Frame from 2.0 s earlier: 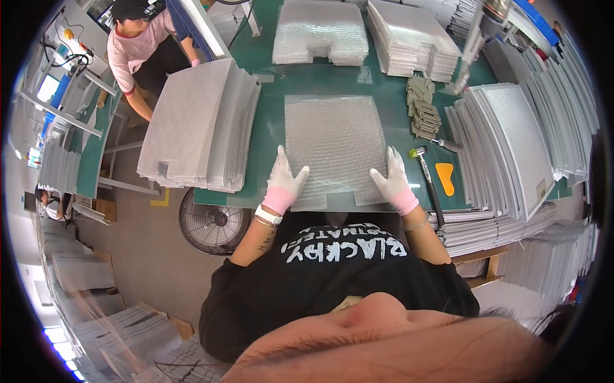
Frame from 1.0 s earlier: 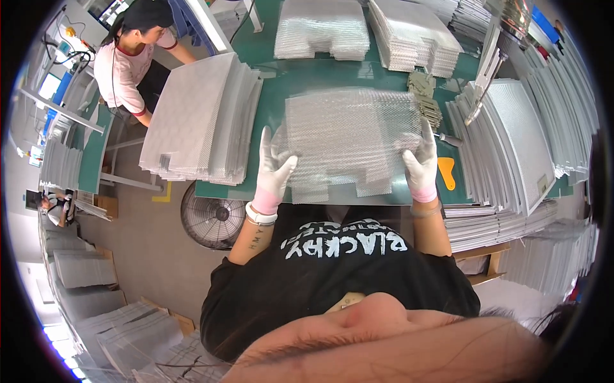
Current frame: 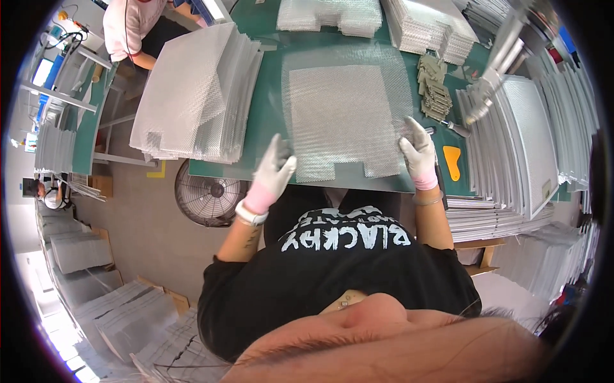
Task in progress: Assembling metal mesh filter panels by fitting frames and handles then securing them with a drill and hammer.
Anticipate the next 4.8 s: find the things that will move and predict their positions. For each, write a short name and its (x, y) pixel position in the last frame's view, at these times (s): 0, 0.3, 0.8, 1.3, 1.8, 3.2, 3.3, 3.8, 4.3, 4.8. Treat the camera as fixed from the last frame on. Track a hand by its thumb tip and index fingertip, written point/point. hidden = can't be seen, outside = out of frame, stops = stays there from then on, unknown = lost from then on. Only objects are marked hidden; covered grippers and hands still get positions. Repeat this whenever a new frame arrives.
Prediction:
layered metal mesh sheets: (343, 120) (343, 120) (343, 118) (343, 119) (343, 117) (343, 102) (343, 104) (343, 110) (345, 112) (342, 134)
left hand: (295, 158)/(283, 137) (307, 157)/(293, 135) (314, 162)/(287, 135) (313, 164)/(288, 136) (311, 160)/(306, 132) (318, 141)/(288, 109) (321, 143)/(294, 109) (320, 145)/(299, 114) (317, 142)/(307, 108) (322, 201)/(325, 203)
right hand: (401, 140)/(407, 115) (403, 140)/(409, 119) (385, 148)/(396, 121) (381, 151)/(392, 124) (407, 72)/(414, 63) (393, 142)/(407, 111) (390, 143)/(404, 115) (386, 146)/(396, 124) (421, 94)/(429, 87) (415, 105)/(418, 102)

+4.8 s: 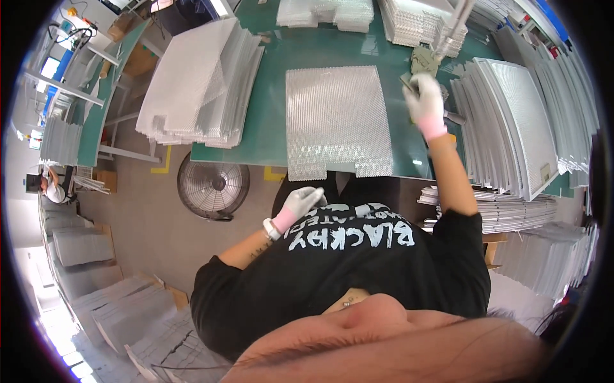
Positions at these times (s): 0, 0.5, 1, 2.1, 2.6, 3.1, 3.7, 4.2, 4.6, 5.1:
layered metal mesh sheets: (338, 120) (338, 120) (338, 120) (345, 119) (347, 135) (344, 138) (343, 93) stops
olive-gray plastic handle: (408, 86) (343, 184) (341, 181) (345, 179) (369, 195) (368, 191) (340, 131) stops
aluminum frame strip: hidden hidden hidden hidden hidden hidden hidden (419, 230) (352, 170) (394, 230)
left hand: (319, 186)/(322, 189) (320, 176)/(328, 175) (333, 180)/(336, 191) (344, 170)/(351, 156) (367, 181)/(376, 159) (365, 181)/(375, 161) (365, 210)/(372, 206) (370, 207)/(376, 202) (259, 149)/(288, 154) (282, 157)/(294, 172)
right hand: (409, 92)/(412, 89) (348, 183)/(343, 180) (358, 177)/(353, 178) (350, 177)/(339, 181) (376, 178)/(370, 180) (381, 175)/(373, 170) (445, 215)/(444, 207) (378, 210)/(384, 205) (386, 201)/(389, 195) (483, 136)/(473, 137)

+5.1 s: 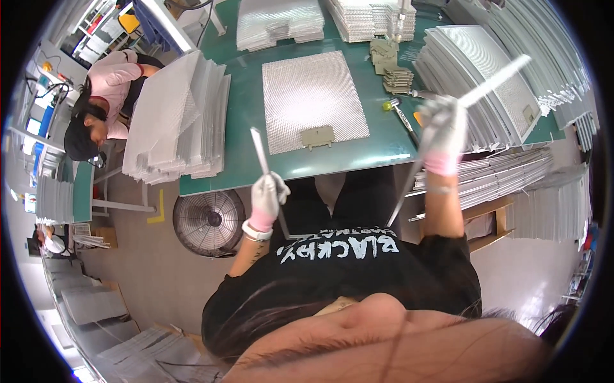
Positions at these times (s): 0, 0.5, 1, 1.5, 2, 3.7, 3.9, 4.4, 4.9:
layered metal mesh sheets: (312, 101) (310, 116) (299, 90) (302, 88) (302, 84) (279, 19) outside (303, 47) (310, 64)
olive-gray plastic handle: (318, 137) (300, 156) (293, 123) (298, 122) (299, 117) (302, 90) (311, 51) (314, 111) (314, 124)
aluminum frame strip: (395, 215) (374, 196) (366, 192) (368, 190) (368, 190) (322, 189) (315, 150) (318, 148) (311, 146)
left hand: (266, 173)/(282, 186) (335, 172)/(349, 168) (330, 109)/(350, 101) (336, 107)/(354, 100) (337, 103)/(354, 97) (224, 120)/(220, 108) (241, 65)/(232, 56) (268, 120)/(262, 109) (239, 95)/(223, 108)
right hand: (455, 97)/(446, 102) (355, 141)/(350, 139) (360, 157)/(358, 138) (365, 155)/(362, 137) (363, 161)/(362, 141) (380, 62)/(390, 70) (379, 45)/(393, 58) (368, 102)/(364, 88) (390, 63)/(391, 65)

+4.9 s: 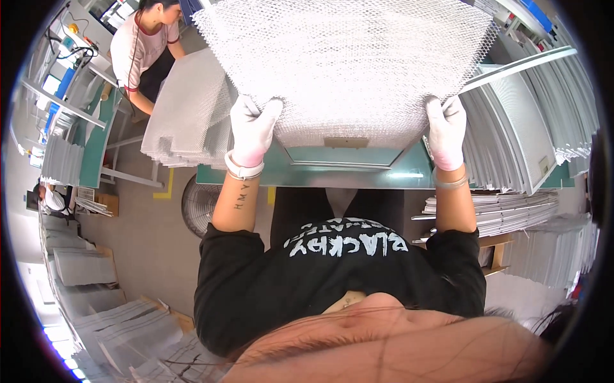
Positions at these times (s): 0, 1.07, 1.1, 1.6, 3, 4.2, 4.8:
layered metal mesh sheets: (347, 77) (356, 185) (354, 197) (353, 226) (352, 117) (334, 124) (330, 126)
olive-gray plastic handle: (345, 143) (341, 158) (341, 160) (341, 169) (345, 149) (330, 167) (328, 170)
aluminum frame strip: (341, 165) (351, 156) (350, 157) (350, 162) (346, 154) (328, 173) (324, 176)
left hand: (277, 101)/(259, 112) (295, 183)/(312, 176) (300, 186)/(319, 179) (300, 195)/(322, 179) (270, 117)/(267, 114) (286, 87)/(251, 72) (262, 86)/(246, 73)
right hand: (428, 96)/(429, 99) (452, 176)/(449, 169) (453, 195)/(450, 186) (442, 238)/(438, 229) (431, 104)/(474, 76) unknown

